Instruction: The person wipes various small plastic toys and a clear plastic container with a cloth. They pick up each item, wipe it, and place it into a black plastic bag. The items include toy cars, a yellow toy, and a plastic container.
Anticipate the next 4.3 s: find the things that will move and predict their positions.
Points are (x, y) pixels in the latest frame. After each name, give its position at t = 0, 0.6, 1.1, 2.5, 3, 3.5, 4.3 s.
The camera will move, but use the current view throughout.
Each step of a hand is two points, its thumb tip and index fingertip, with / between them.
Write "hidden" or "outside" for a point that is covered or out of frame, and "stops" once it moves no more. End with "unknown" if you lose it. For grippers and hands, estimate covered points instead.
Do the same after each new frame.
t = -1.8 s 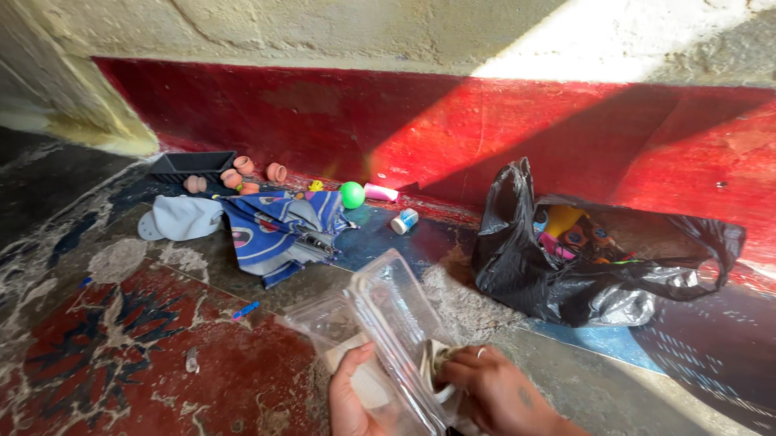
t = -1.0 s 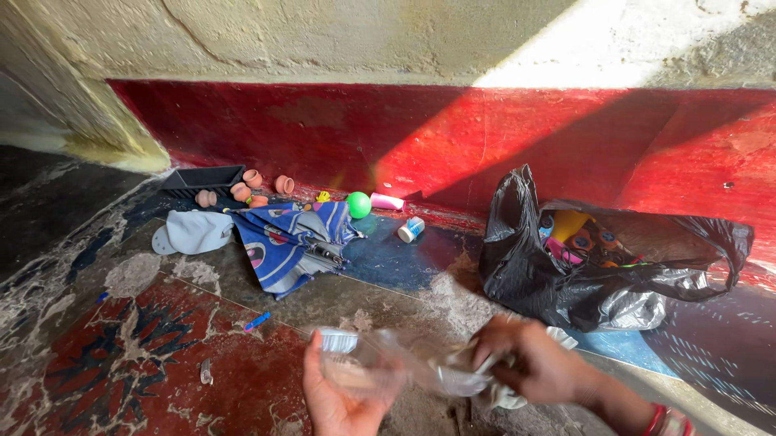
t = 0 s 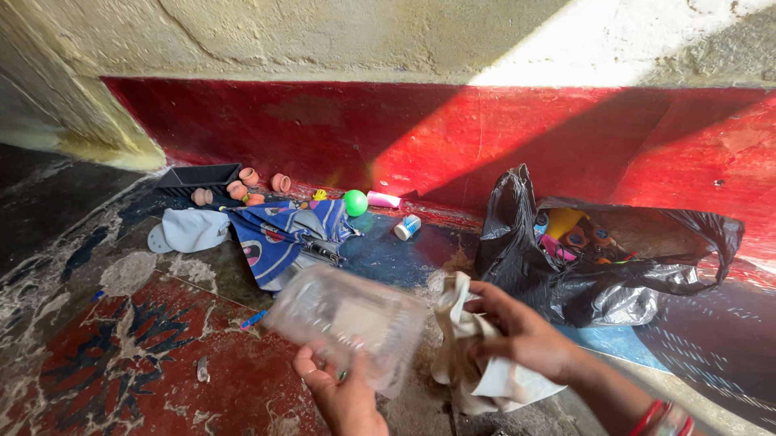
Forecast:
clear plastic clamshell container: (347, 325) (372, 351) (393, 313) (453, 331) (441, 321) (454, 334) (460, 333)
white wiping cloth: (483, 357) (483, 365) (432, 337) (504, 347) (483, 345) (482, 350) (487, 352)
left hand: (362, 341)/(331, 340) (312, 362)/(359, 336) (374, 336)/(388, 327) (470, 350)/(453, 317) (454, 326)/(439, 310) (454, 353)/(444, 331) (457, 356)/(456, 350)
right hand: (476, 356)/(459, 297) (501, 386)/(520, 384) (425, 393)/(421, 374) (484, 272)/(470, 272) (457, 336)/(466, 306) (480, 323)/(484, 309) (490, 327)/(483, 316)

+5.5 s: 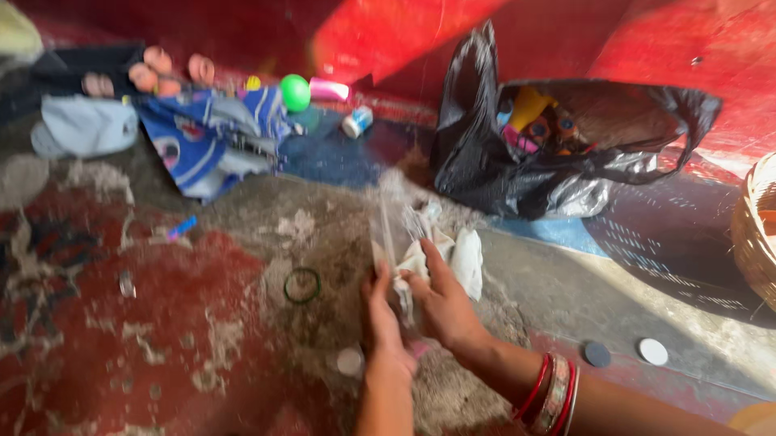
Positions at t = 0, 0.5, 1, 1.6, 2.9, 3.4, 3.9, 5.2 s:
clear plastic clamshell container: (400, 248) (391, 259) (443, 271) (364, 267) (299, 259) (341, 268) (363, 258) (189, 284)
white wiping cloth: (441, 260) (448, 258) (460, 218) (424, 237) (473, 259) (505, 261) stops
left hand: (381, 263)/(384, 258) (382, 264)/(369, 254) (403, 262)/(415, 243) (340, 243)/(346, 252) (282, 249)/(287, 248) (333, 277)/(341, 268) (348, 304)/(338, 268) (197, 340)/(161, 323)
right hand: (403, 263)/(418, 226) (412, 247)/(423, 237) (452, 186)/(430, 211) (418, 250)/(408, 251) (459, 190)/(451, 180) (398, 245)/(400, 222) (427, 216)/(413, 226) (370, 278)/(361, 269)

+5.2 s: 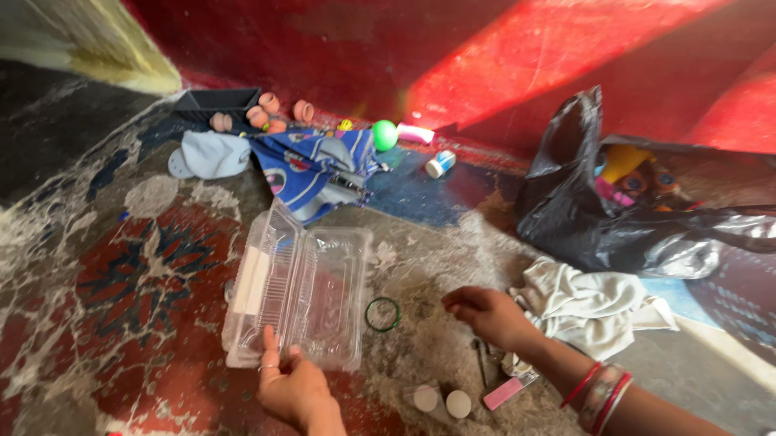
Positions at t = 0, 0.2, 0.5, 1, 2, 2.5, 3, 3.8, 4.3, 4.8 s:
clear plastic clamshell container: (299, 293) (305, 299) (320, 302) (349, 276) (351, 274) (351, 274) (371, 284) (385, 288) stops
white wiping cloth: (588, 309) (588, 309) (588, 309) (588, 309) (500, 275) (499, 297) (569, 265) (515, 319) (534, 309) (496, 351)
green bangle: (382, 314) (382, 314) (382, 314) (437, 297) (369, 272) (336, 260) (382, 307) (392, 310) (392, 310) hidden
left hand: (295, 347)/(267, 327) (306, 346)/(279, 332) (325, 345)/(308, 328) (365, 312)/(354, 319) (486, 308)/(492, 314) (348, 283)/(358, 278) (393, 316)/(379, 306) (497, 322)/(496, 322) (469, 322)/(464, 329) (405, 330)/(397, 331)
right hand: (455, 308)/(444, 299) (427, 339)/(410, 314) (418, 334)/(412, 321) (468, 291)/(458, 301) (536, 303)/(523, 265) (515, 271)/(497, 279) (598, 224)/(573, 232) (514, 303)/(512, 302) (523, 301)/(528, 294) (454, 355)/(439, 314)

